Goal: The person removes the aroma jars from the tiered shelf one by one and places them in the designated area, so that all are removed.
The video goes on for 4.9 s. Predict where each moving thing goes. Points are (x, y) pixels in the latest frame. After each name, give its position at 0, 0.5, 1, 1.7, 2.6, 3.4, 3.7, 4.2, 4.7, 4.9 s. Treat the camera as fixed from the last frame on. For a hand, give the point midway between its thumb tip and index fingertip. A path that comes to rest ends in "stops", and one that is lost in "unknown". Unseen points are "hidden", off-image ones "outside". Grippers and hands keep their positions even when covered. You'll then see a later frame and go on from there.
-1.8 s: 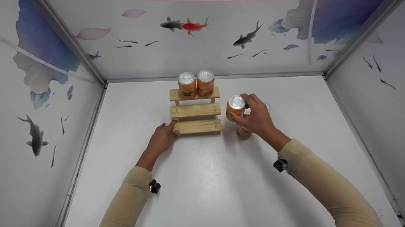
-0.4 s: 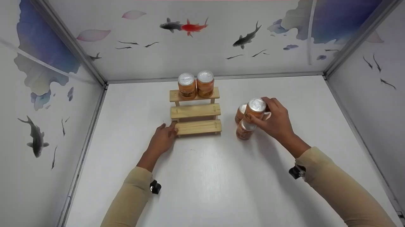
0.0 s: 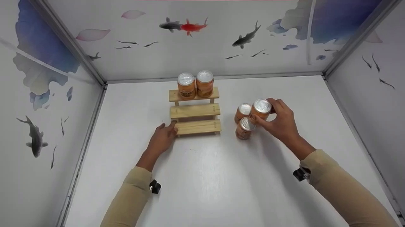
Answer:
orange aroma jar with silver lid: (260, 111) (265, 112) (268, 115) (267, 120) (264, 125) (263, 127) stops
right hand: (261, 110) (267, 112) (269, 113) (269, 119) (265, 125) (264, 126) (264, 126) (265, 125) (266, 118) (264, 114)

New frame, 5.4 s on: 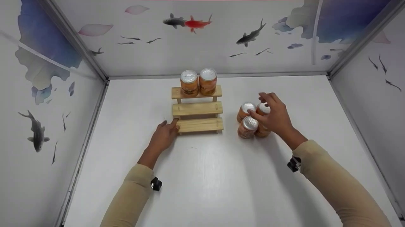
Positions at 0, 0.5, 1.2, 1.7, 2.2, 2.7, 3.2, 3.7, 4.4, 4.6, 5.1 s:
orange aroma jar with silver lid: (208, 82) (208, 82) (208, 82) (208, 82) (208, 82) (208, 81) (208, 82) (208, 81) (210, 82) (213, 82) (220, 83)
right hand: (256, 104) (242, 97) (227, 90) (219, 86) (215, 81) (213, 78) (210, 78) (209, 78) (211, 79) (215, 80) (221, 81)

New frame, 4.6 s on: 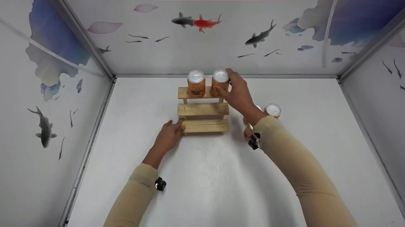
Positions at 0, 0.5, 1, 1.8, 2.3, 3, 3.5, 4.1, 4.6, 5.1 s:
orange aroma jar with silver lid: (220, 83) (227, 84) (237, 88) (251, 91) (261, 93) (276, 97) (285, 99) (293, 99) (294, 102) (290, 109)
right hand: (222, 80) (228, 82) (238, 85) (252, 89) (264, 91) (278, 95) (286, 96) (295, 97) (295, 100) (291, 108)

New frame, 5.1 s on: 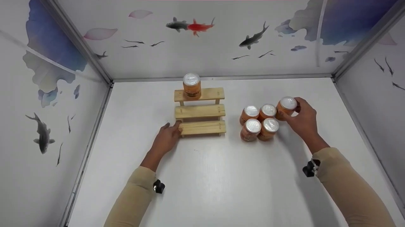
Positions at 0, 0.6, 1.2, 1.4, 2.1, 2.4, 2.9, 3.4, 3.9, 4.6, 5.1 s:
right hand: (286, 107) (286, 114) (286, 114) (285, 114) (285, 114) (286, 115) (286, 114) (285, 115) (285, 115) (283, 116) (284, 109)

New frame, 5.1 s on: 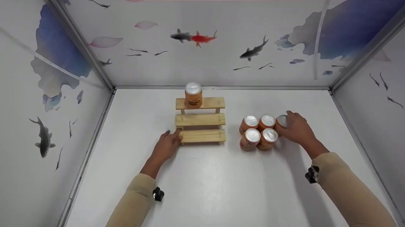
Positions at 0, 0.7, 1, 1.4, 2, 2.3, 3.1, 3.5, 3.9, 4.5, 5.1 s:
orange aroma jar with silver lid: (194, 95) (194, 95) (194, 95) (194, 95) (194, 95) (194, 95) (194, 94) (194, 94) (194, 94) (196, 94) (207, 93)
right hand: (283, 119) (264, 106) (250, 102) (233, 101) (213, 99) (206, 98) (198, 94) (198, 94) (195, 94) (196, 94) (209, 92)

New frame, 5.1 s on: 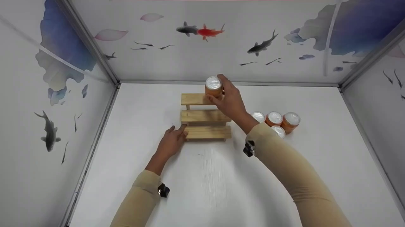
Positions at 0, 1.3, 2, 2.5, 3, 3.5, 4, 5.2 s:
orange aroma jar with silver lid: (213, 89) (249, 99) (262, 104) (270, 108) (277, 112) (283, 114) (288, 116) (299, 125)
right hand: (216, 87) (250, 97) (263, 102) (272, 106) (279, 109) (285, 112) (290, 114) (301, 122)

